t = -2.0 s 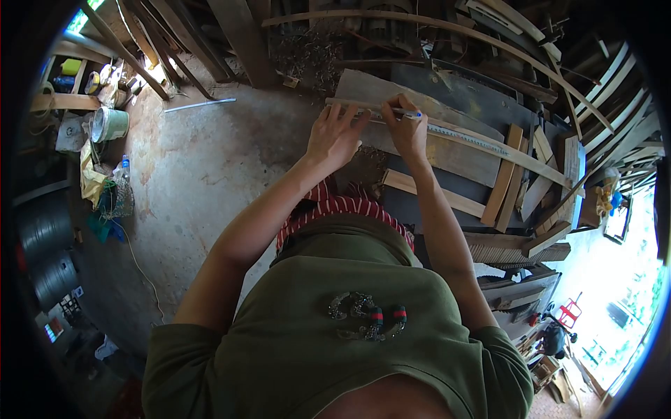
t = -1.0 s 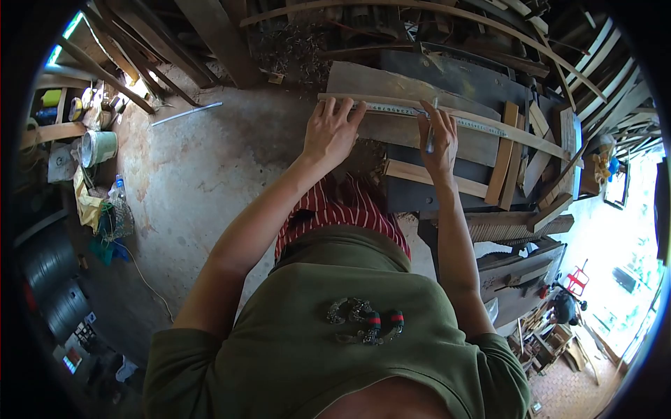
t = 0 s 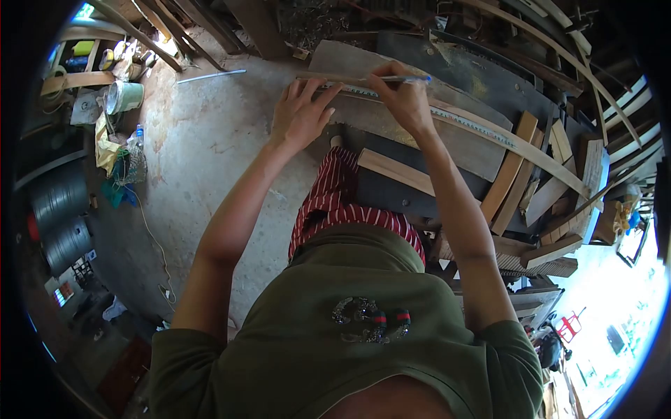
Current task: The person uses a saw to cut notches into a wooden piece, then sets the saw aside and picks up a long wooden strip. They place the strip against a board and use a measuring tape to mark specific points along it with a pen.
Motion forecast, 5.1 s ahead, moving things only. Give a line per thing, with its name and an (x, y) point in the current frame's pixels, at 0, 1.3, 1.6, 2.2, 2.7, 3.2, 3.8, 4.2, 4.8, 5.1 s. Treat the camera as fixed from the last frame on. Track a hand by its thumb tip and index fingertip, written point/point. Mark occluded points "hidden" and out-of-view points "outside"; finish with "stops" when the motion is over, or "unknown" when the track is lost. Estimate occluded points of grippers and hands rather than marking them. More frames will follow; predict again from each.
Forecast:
blue and clear ballpoint pen: (401, 79) (382, 78) (383, 78) (382, 79) (398, 79) (410, 121) (452, 141) stops
white measuring tape strip: (421, 107) (411, 105) (411, 105) (413, 105) (413, 104) (417, 104) (450, 115) stops
left hand: (329, 109)/(340, 83) (327, 106)/(339, 82) (327, 106)/(340, 83) (327, 107)/(340, 83) (327, 107)/(340, 83) (331, 111)/(344, 87) (378, 127)/(388, 96) stops
right hand: (371, 79)/(376, 76) (356, 78)/(363, 78) (356, 79)/(364, 78) (356, 79)/(363, 77) (369, 69)/(371, 64) (410, 114)/(401, 97) (451, 130)/(447, 114) stops

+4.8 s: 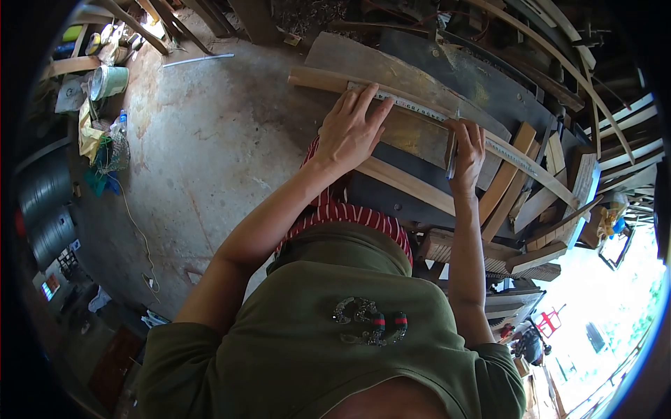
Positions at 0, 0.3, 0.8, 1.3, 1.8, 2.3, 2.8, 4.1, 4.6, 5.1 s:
blue and clear ballpoint pen: (453, 149) (454, 148) (453, 148) (452, 147) (460, 128) (449, 120) (442, 119) stops
right hand: (451, 136)/(451, 121) (451, 135)/(452, 121) (451, 135)/(452, 121) (453, 138)/(451, 120) (437, 103)/(434, 96) (424, 98)/(419, 97) (417, 101)/(418, 97) stops

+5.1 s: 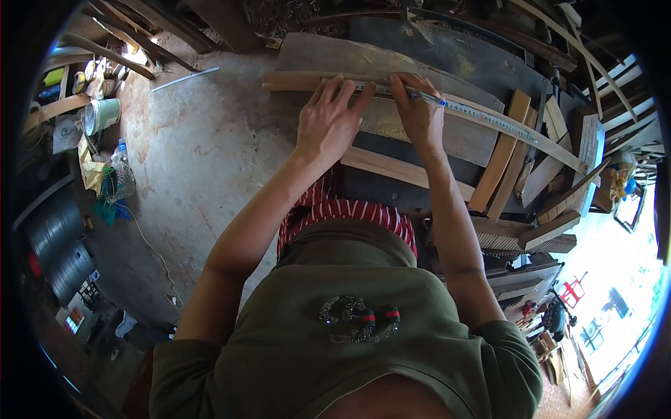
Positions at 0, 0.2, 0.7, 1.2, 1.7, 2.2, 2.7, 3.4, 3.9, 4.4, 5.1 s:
blue and clear ballpoint pen: (423, 95) (422, 96) (421, 97) (421, 93) (421, 90) (420, 92) (422, 90) (422, 90) (422, 92) (423, 91) (450, 126)
right hand: (394, 81)/(395, 79) (393, 82)/(392, 78) (392, 82)/(393, 80) (391, 81)/(394, 79) (392, 80)/(394, 80) (394, 77)/(394, 76) (392, 78)/(395, 78) (392, 80)/(394, 79) (393, 80)/(395, 80) (394, 79)/(396, 78) (430, 99)/(432, 87)

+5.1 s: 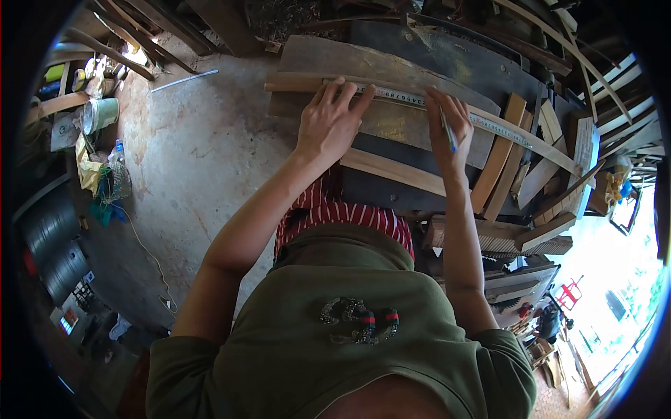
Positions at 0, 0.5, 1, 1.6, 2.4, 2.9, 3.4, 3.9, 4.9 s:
blue and clear ballpoint pen: (448, 128) (459, 141) (478, 150) (456, 144) (444, 133) (444, 131) (443, 131) (443, 130) (427, 128)
white measuring tape strip: (438, 106) (450, 113) (471, 123) (449, 117) (436, 104) stops
left hand: (354, 118)/(373, 86) (370, 134)/(385, 96) (399, 145)/(412, 106) (371, 146)/(382, 106) (360, 131)/(364, 90) (355, 129)/(362, 91) (353, 131)/(365, 90) (352, 130)/(365, 90) (367, 130)/(371, 89)
right hand: (429, 101)/(430, 90) (456, 129)/(451, 111) (474, 138)/(472, 123) (453, 132)/(450, 116) (438, 121)/(436, 104) (441, 116)/(436, 104) (438, 121)/(435, 104) (438, 120)/(435, 102) (421, 116)/(416, 99)

